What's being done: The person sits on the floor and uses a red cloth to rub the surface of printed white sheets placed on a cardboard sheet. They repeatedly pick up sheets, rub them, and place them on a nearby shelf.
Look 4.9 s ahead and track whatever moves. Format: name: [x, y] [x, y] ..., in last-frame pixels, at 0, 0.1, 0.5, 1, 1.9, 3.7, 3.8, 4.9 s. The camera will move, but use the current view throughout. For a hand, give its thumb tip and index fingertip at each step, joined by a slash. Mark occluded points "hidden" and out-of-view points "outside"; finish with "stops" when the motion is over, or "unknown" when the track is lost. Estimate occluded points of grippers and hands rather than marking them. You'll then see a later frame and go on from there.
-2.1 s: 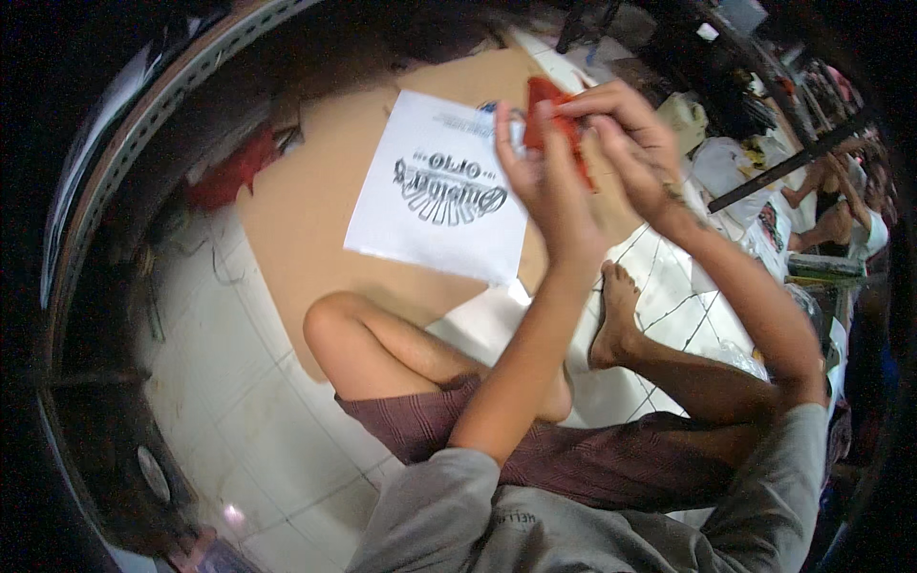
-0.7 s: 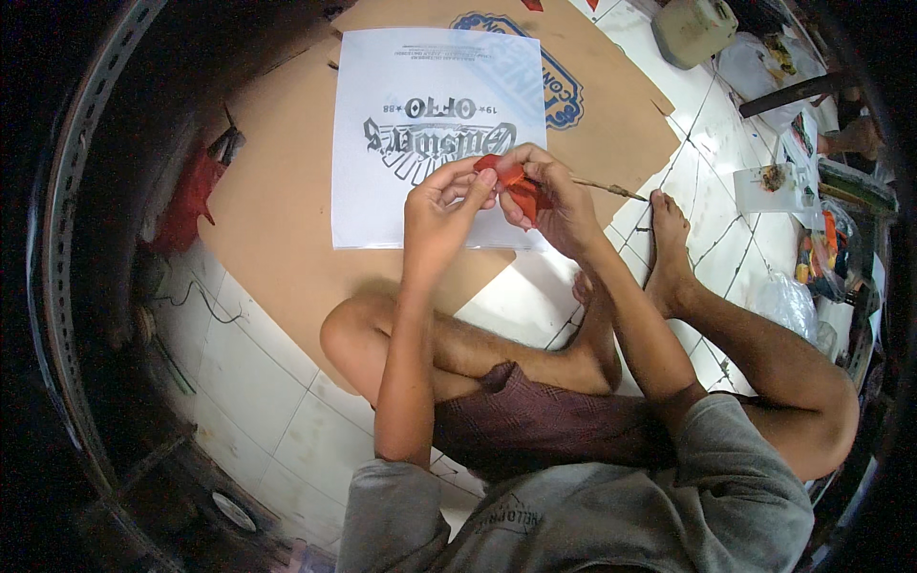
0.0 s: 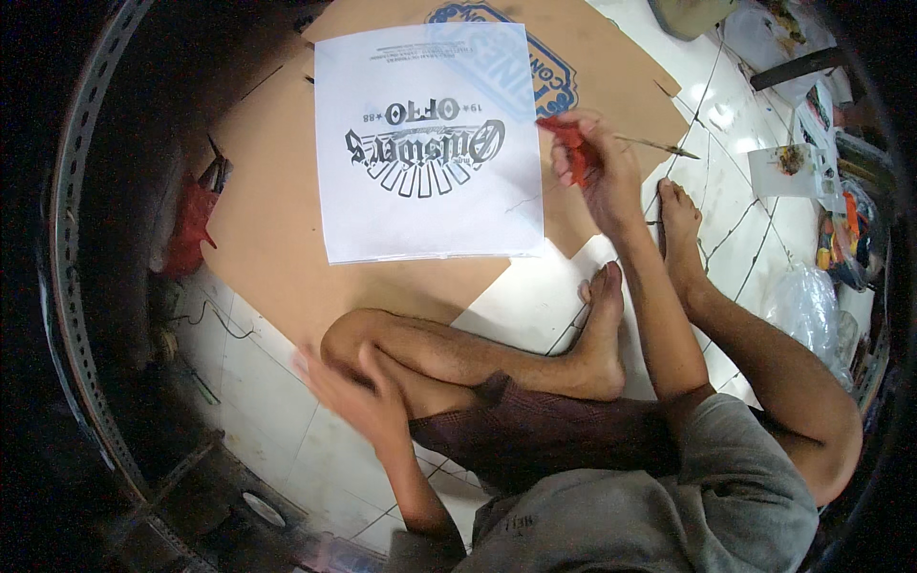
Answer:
red cloth: [572, 146] [585, 138] [584, 127] [596, 134] [545, 150] stops
thin wooden paintbrush: [653, 145] [663, 148] [673, 155] [667, 154] [603, 184] [603, 186] [603, 187] [596, 190]
white printed sheet: [428, 143] [428, 143] [428, 143] [465, 120] [470, 131] stops
left hand: [364, 346]/[305, 344] [399, 401]/[356, 397] [466, 287]/[437, 246] [572, 214]/[557, 173] [562, 244]/[553, 201] [581, 236]/[564, 194] [580, 237]/[563, 196] [564, 243]/[557, 211]
right hand: [585, 124]/[552, 125] [600, 117]/[568, 110] [606, 110]/[569, 92] [603, 122]/[583, 114] [557, 158]/[547, 148] stops

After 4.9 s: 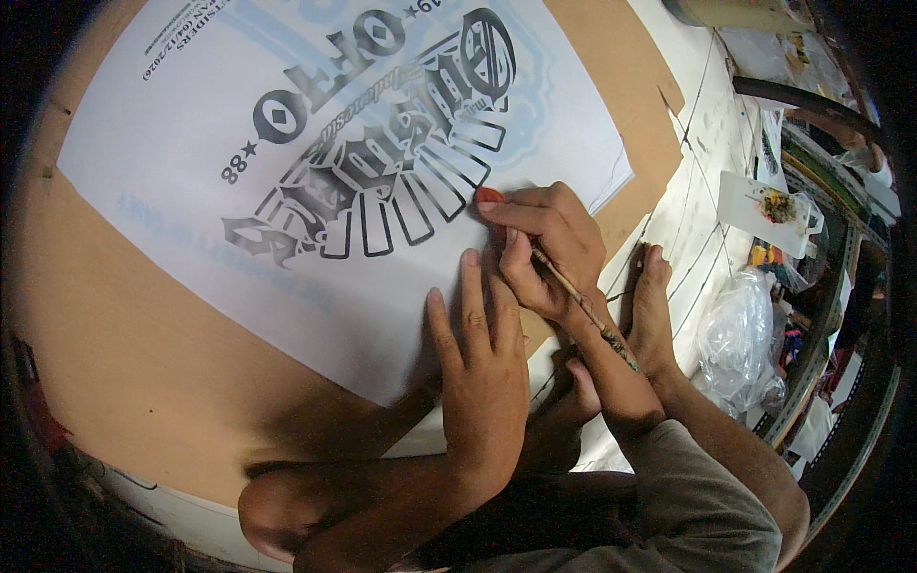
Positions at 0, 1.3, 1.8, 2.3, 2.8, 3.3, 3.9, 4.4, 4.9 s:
red cloth: [490, 201] [591, 165] [498, 199] [497, 189] [499, 187] [489, 196] [485, 199] [504, 181] [580, 123]
thin wooden paintbrush: [583, 307] [676, 236] [600, 292] [590, 293] [590, 295] [589, 298] [591, 295] [596, 288] [673, 196]
white printed sheet: [351, 158] [344, 148] [359, 117] [364, 134] [364, 134] [364, 134] [364, 134] [364, 134] [373, 111]
left hand: [510, 341]/[495, 288] [531, 331]/[506, 262] [508, 312]/[495, 250] [498, 324]/[490, 256] [495, 317]/[492, 259] [494, 319]/[491, 261] [497, 325]/[496, 257] [494, 320]/[489, 254] [517, 317]/[517, 240]
right hand: [515, 223]/[494, 206] [615, 155]/[584, 136] [523, 214]/[505, 203] [513, 212]/[500, 198] [513, 213]/[499, 198] [512, 215]/[499, 201] [508, 220]/[491, 208] [516, 208]/[502, 193] [601, 122]/[575, 111]

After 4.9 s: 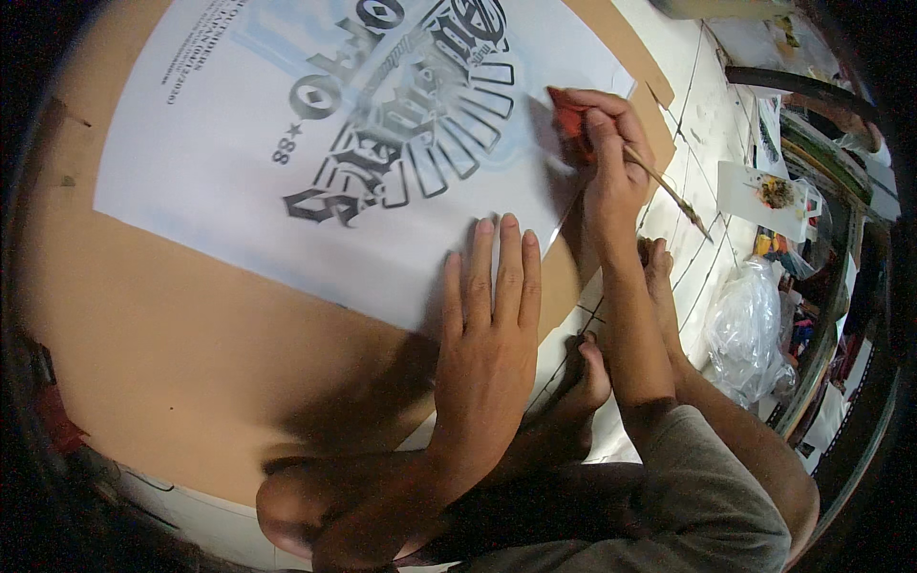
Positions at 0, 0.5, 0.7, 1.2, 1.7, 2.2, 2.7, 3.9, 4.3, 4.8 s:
red cloth: [570, 122] [510, 185] [504, 183] [514, 175] [500, 185] [500, 182] [497, 186] [504, 178] [546, 158] [536, 143]
thin wooden paintbrush: [663, 186] [603, 269] [596, 274] [603, 265] [598, 274] [592, 276] [592, 278] [599, 272] [637, 234] [629, 221]
left hand: [520, 310]/[516, 236] [493, 304]/[486, 241] [493, 310]/[489, 242] [492, 308]/[490, 241] [492, 308]/[490, 241] [490, 308]/[490, 241] [491, 307]/[490, 242] [489, 310]/[489, 240] [489, 314]/[486, 241] [488, 323]/[481, 251]
right hand: [590, 120]/[565, 111] [531, 197]/[516, 186] [527, 198]/[511, 188] [530, 195]/[516, 183] [521, 203]/[506, 193] [516, 205]/[504, 195] [516, 209]/[502, 199] [528, 199]/[514, 191] [573, 165]/[555, 156] [560, 152]/[543, 140]

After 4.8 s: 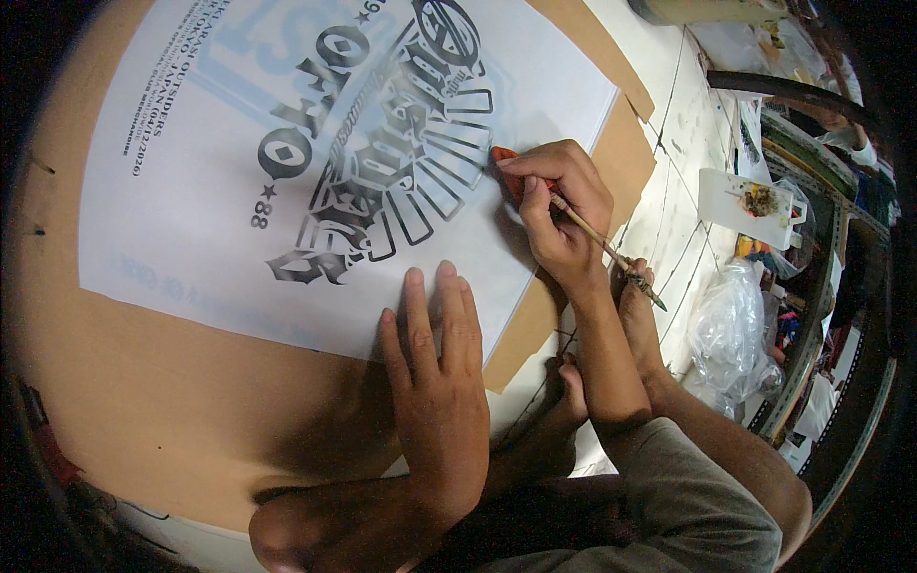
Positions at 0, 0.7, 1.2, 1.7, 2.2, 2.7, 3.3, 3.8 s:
red cloth: [509, 168] [508, 161] [510, 167] [547, 155] [504, 216] [471, 227] [464, 224] [458, 225]
thin wooden paintbrush: [606, 248] [620, 226] [623, 222] [650, 197] [612, 252] [569, 313] [564, 320] [563, 318]
white printed sheet: [338, 160] [335, 165] [335, 165] [341, 165] [351, 132] [346, 160] stops
left hand: [463, 354]/[454, 282] [463, 363]/[450, 293] [464, 361]/[450, 292] [485, 342]/[470, 275] [430, 290]/[365, 236] [451, 308]/[366, 261] [454, 321]/[363, 262] unknown
right hand: [534, 176]/[516, 165] [534, 164]/[515, 158] [537, 166]/[518, 164] [568, 147]/[550, 141] [520, 207]/[497, 199] [491, 241]/[477, 231] [484, 247]/[467, 235] [479, 244]/[467, 235]

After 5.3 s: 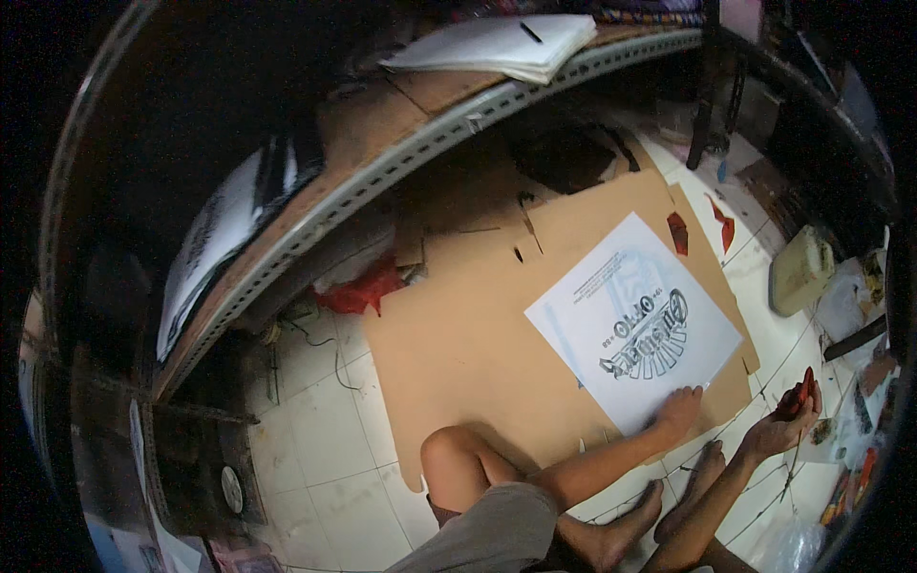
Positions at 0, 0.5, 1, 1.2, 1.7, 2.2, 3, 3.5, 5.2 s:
red cloth: [800, 394] [845, 450] [821, 420] [810, 414] [784, 395] [782, 381] [807, 398] [799, 409] [635, 408]
thin wooden paintbrush: [792, 467] [817, 522] [806, 492] [802, 490] [796, 457] [798, 446] [813, 471] [805, 489] [652, 448]
white printed sheet: [635, 322] [689, 367] [840, 181] [838, 174] [506, 15] [343, 98] stops
white printed sheet: [208, 244] [208, 244] [208, 244] [208, 244] [208, 244] [208, 244] [210, 264] [313, 295] [569, 360]
left hand: [687, 406]/[691, 389] [725, 339]/[743, 327] unknown
right hand: [806, 401]/[810, 383] [846, 463]/[854, 431] [835, 426]/[839, 403] [828, 419]/[830, 397] [800, 390]/[798, 374] [800, 380]/[796, 360] [826, 401]/[825, 373] [822, 408]/[818, 378] [629, 412]/[634, 398]

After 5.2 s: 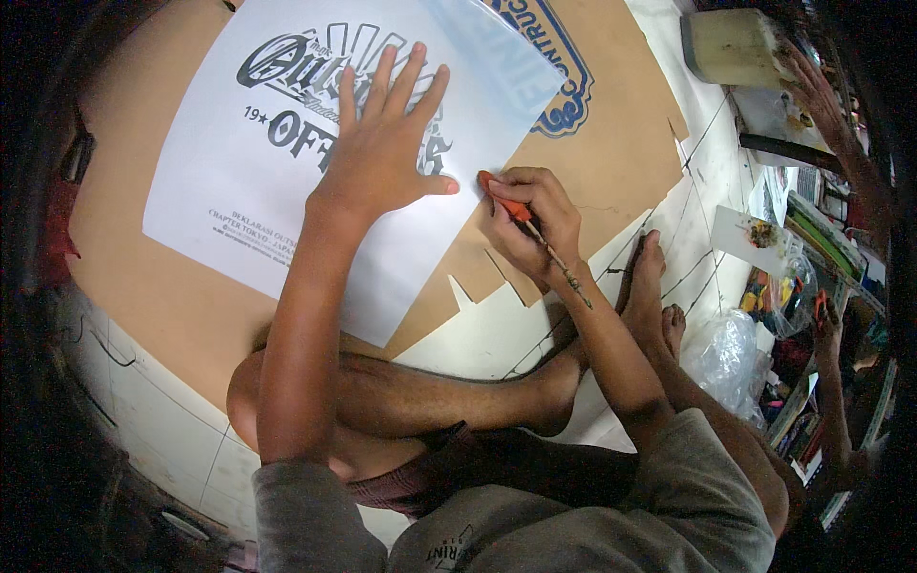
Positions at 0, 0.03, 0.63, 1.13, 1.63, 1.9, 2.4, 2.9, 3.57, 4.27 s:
red cloth: [503, 198] [502, 198] [496, 203] [496, 194] [569, 172] [535, 167] [544, 160] [555, 145] [529, 97] [595, 67]
thin wooden paintbrush: [557, 262] [556, 262] [559, 266] [557, 258] [632, 220] [593, 208] hidden hidden hidden hidden
white printed sheet: [351, 150] [351, 150] [351, 150] [351, 150] [337, 120] [341, 114] hidden hidden hidden hidden
right hand: [492, 205]/[498, 184] [491, 209]/[496, 189] [489, 209]/[493, 190] [487, 206]/[491, 190] [559, 163]/[550, 159] [555, 162]/[543, 154] [554, 159]/[538, 139] [568, 129]/[544, 117] [578, 87]/[554, 78] [604, 58]/[578, 40]

